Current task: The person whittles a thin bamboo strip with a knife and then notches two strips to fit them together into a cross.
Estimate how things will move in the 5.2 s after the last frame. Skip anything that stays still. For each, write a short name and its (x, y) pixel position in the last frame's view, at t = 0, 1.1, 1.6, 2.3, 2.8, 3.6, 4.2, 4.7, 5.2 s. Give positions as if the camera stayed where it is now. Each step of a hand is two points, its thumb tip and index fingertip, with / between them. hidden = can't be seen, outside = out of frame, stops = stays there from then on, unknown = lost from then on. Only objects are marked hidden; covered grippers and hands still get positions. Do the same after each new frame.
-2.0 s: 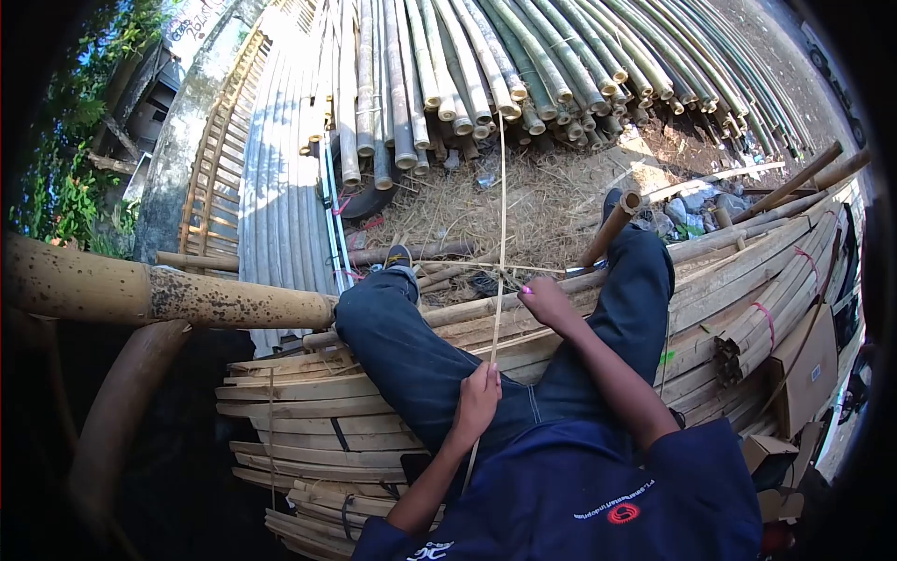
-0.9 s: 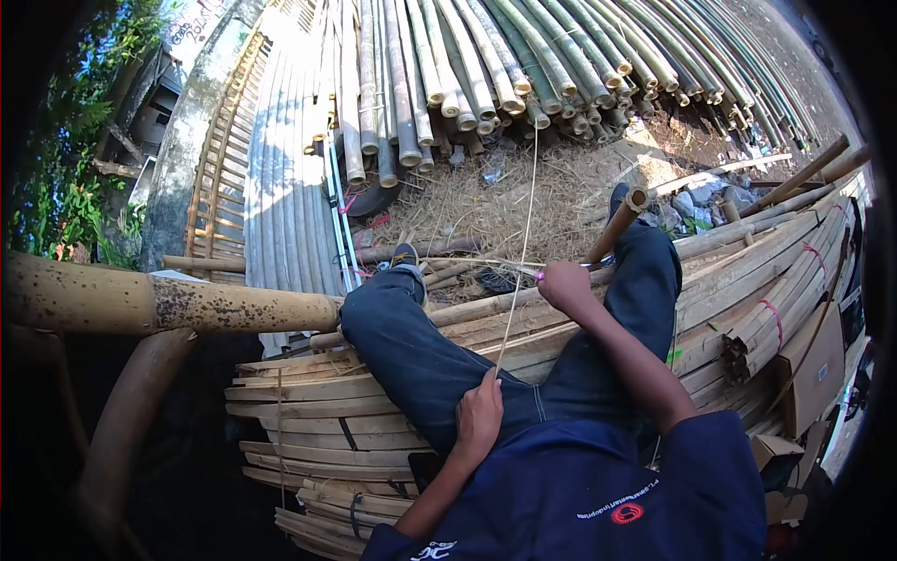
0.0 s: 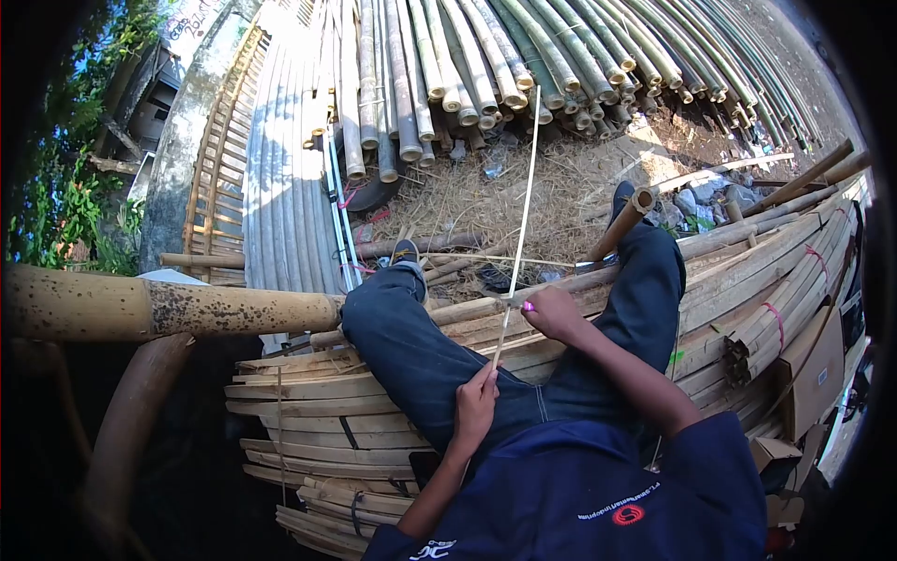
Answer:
knife with pink handle: (524, 306) (519, 321) (519, 323) (540, 270) (537, 263) (519, 322) (542, 278) (546, 270) (555, 243)
left hand: (495, 368)/(498, 356) (501, 382)/(511, 375) (506, 385)/(516, 378) (500, 379)/(510, 372) (500, 378)/(510, 372) (500, 375)/(504, 354) (504, 388)/(506, 367) (500, 385)/(497, 364) (497, 394)/(493, 372)
right hand: (524, 306)/(535, 308) (520, 319)/(532, 317) (519, 320)/(532, 316) (521, 282)/(521, 284) (520, 271)/(524, 268) (519, 325)/(529, 325) (539, 282)/(548, 286) (545, 272)/(553, 277) (555, 244)/(564, 248)

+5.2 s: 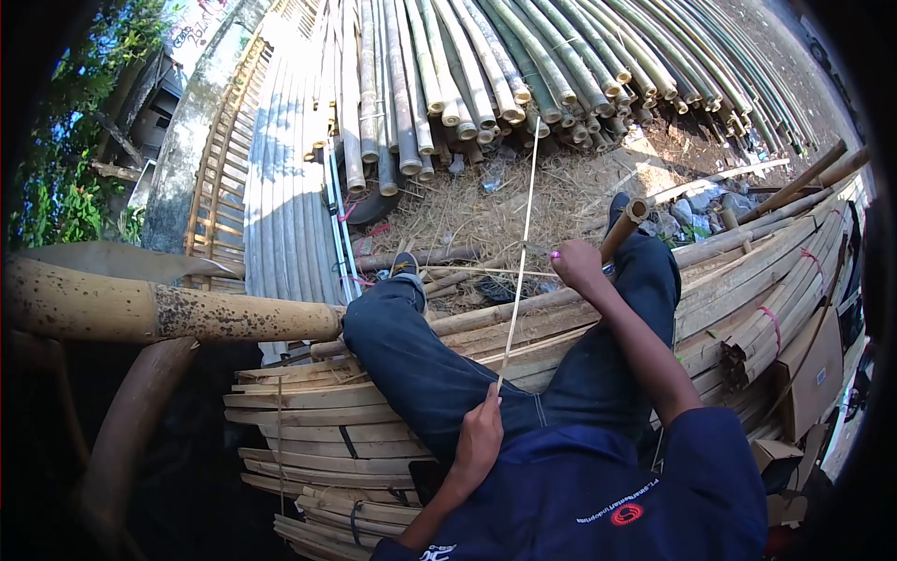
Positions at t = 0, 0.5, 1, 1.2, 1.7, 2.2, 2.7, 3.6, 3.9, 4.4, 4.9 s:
thin bamboo strip: (519, 295) (527, 306) (515, 297) (514, 290) (496, 289) (498, 294) (496, 296) (496, 300) (507, 304) (519, 285) (479, 296)
knife with pink handle: (552, 254) (553, 233) (512, 350) (529, 308) (508, 344) (519, 302) (521, 305) (502, 353) (534, 274) (522, 361) (499, 337)
left hand: (496, 400)/(493, 378) (494, 419)/(491, 400) (488, 412)/(491, 395) (493, 410)/(499, 395) (483, 393)/(486, 377) (484, 388)/(487, 372) (489, 386)/(500, 390) (493, 369)/(499, 371) (503, 388)/(510, 392) (505, 366)/(516, 381) (480, 364)/(488, 374)
right hand: (552, 254)/(561, 258) (558, 235)/(568, 236) (513, 348)/(524, 347) (530, 307)/(539, 310) (508, 342)/(519, 341) (519, 300)/(531, 304) (518, 312)/(528, 314) (505, 353)/(514, 351) (535, 271)/(543, 281) (518, 363)/(527, 359) (496, 334)/(506, 334)

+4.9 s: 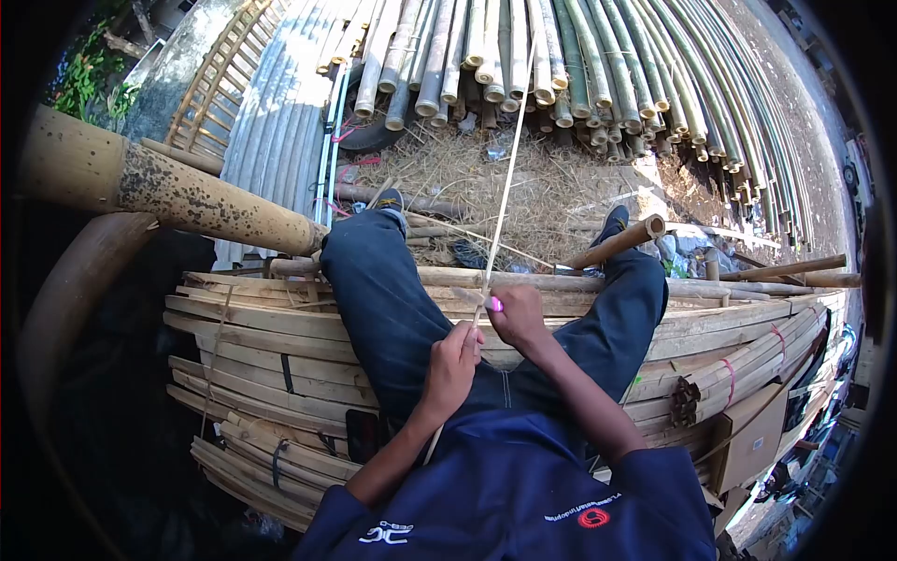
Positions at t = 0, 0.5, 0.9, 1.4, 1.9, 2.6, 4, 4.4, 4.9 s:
thin bamboo strip: (493, 252) (513, 263) (526, 265) (519, 256) (508, 258) (499, 266) (511, 262) (513, 265) (520, 263)
knife with pink handle: (492, 302) (509, 315) (546, 247) (523, 272) (549, 232) (518, 282) (505, 290) (527, 256) (543, 248)
left hand: (475, 325)/(478, 338) (486, 322)/(498, 337) (500, 342)/(506, 357) (485, 334)/(490, 346) (473, 342)/(481, 356) (478, 308)/(484, 328) (490, 326)/(491, 344) (492, 337)/(492, 357) (495, 345)/(494, 363)
right hand: (490, 298)/(499, 301) (509, 316)/(520, 317) (539, 247)/(545, 257) (523, 272)/(531, 275) (533, 232)/(520, 239) (507, 280)/(515, 289) (506, 287)/(514, 292) (527, 258)/(533, 263) (540, 246)/(548, 252)

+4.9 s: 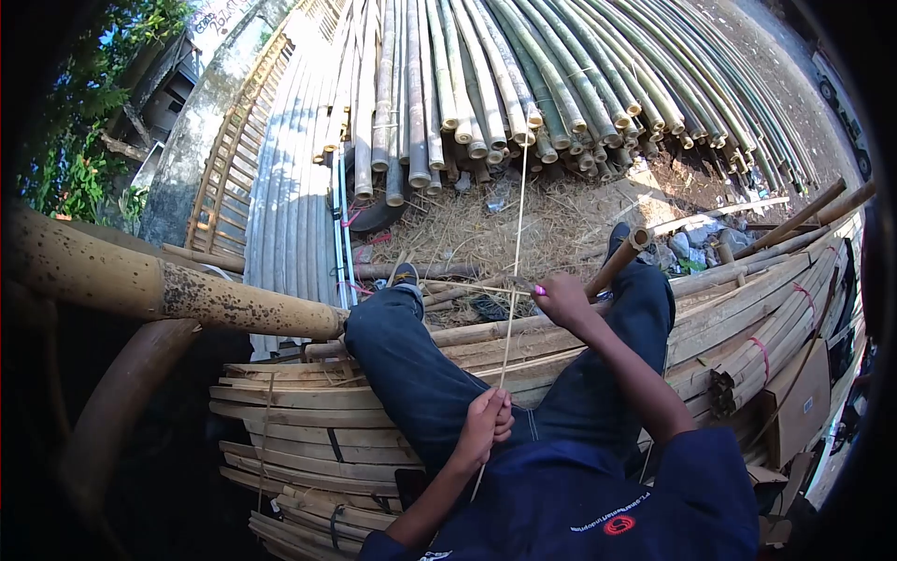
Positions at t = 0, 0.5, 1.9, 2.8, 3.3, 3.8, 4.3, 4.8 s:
thin bamboo strip: (512, 311) (511, 312) (505, 299) (419, 283) (482, 292) (494, 297) (491, 308) (508, 313)
knife with pink handle: (537, 290) (532, 299) (546, 261) (541, 271) (504, 294) (516, 313) (519, 272) (531, 285)
left hand: (503, 387)/(506, 403) (505, 385)/(508, 398) (491, 384)/(500, 398) (418, 347)/(433, 361) (462, 362)/(480, 379) (485, 362)/(490, 379) (486, 376)/(492, 394) (495, 380)/(499, 396)
right hand: (533, 290)/(543, 293) (528, 297)/(536, 300) (532, 258)/(531, 280) (517, 276)/(518, 255) (483, 299)/(480, 314) (516, 309)/(523, 308) (520, 275)/(528, 279) (529, 285)/(537, 290)

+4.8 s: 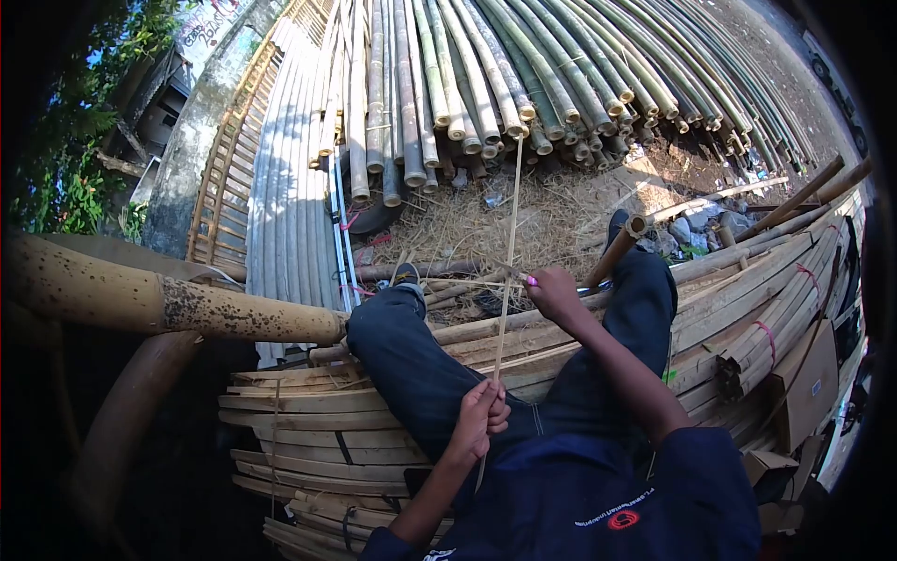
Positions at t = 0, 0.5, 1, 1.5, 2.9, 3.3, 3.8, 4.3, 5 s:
thin bamboo strip: (505, 309) (517, 308) (509, 309) (486, 321) (518, 320) (517, 327) (516, 326) (515, 318) (515, 332)
knife with pink handle: (528, 279) (544, 267) (548, 260) (501, 325) (556, 266) (539, 270) (539, 288) (526, 306) (518, 332)
left hand: (495, 377)/(500, 393) (501, 386)/(502, 405) (494, 389)/(497, 407) (477, 363)/(488, 378) (506, 373)/(509, 394) (508, 362)/(517, 376) (511, 313)/(520, 323) (512, 318)/(520, 328) (510, 346)/(517, 357)
right hand: (526, 279)/(534, 284) (541, 273)/(548, 278) (542, 257)/(551, 265) (485, 333)/(489, 339) (539, 267)/(542, 279) (521, 289)/(531, 289) (531, 289)/(542, 291) (531, 293)/(538, 294) (518, 334)/(526, 331)

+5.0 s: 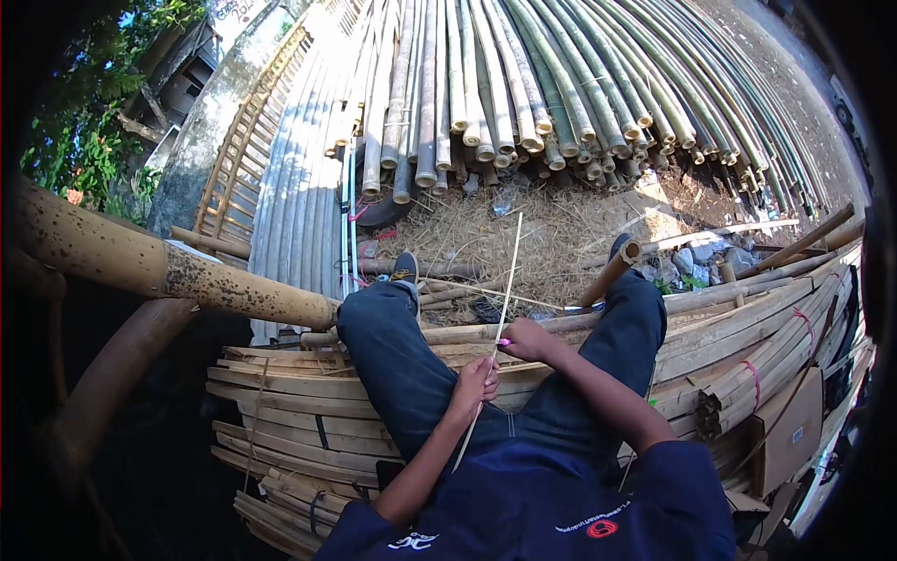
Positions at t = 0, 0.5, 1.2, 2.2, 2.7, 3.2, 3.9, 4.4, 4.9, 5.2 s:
thin bamboo strip: (498, 341) (480, 345) (503, 365) (483, 377) (486, 371) (503, 387) (486, 386) (483, 385) (480, 388) (495, 391)
knife with pink handle: (502, 341) (499, 334) (543, 279) (522, 307) (518, 317) (538, 281) (534, 284) (512, 324) (529, 298) (563, 285)
left hand: (491, 354)/(496, 365) (476, 357)/(480, 369) (485, 400)/(490, 413) (492, 336)/(498, 346) (490, 337)/(495, 349) (509, 369)/(513, 381) (496, 344)/(505, 352) (501, 324)/(505, 334) (493, 331)/(496, 342) (503, 351)/(507, 364)
right hand: (502, 343)/(510, 341) (501, 329)/(509, 327) (528, 277)/(521, 285) (516, 305)/(527, 308) (511, 313)/(521, 316) (525, 281)/(528, 299) (511, 290)/(522, 297) (508, 326)/(515, 324) (530, 295)/(535, 299) (559, 279)/(562, 287)

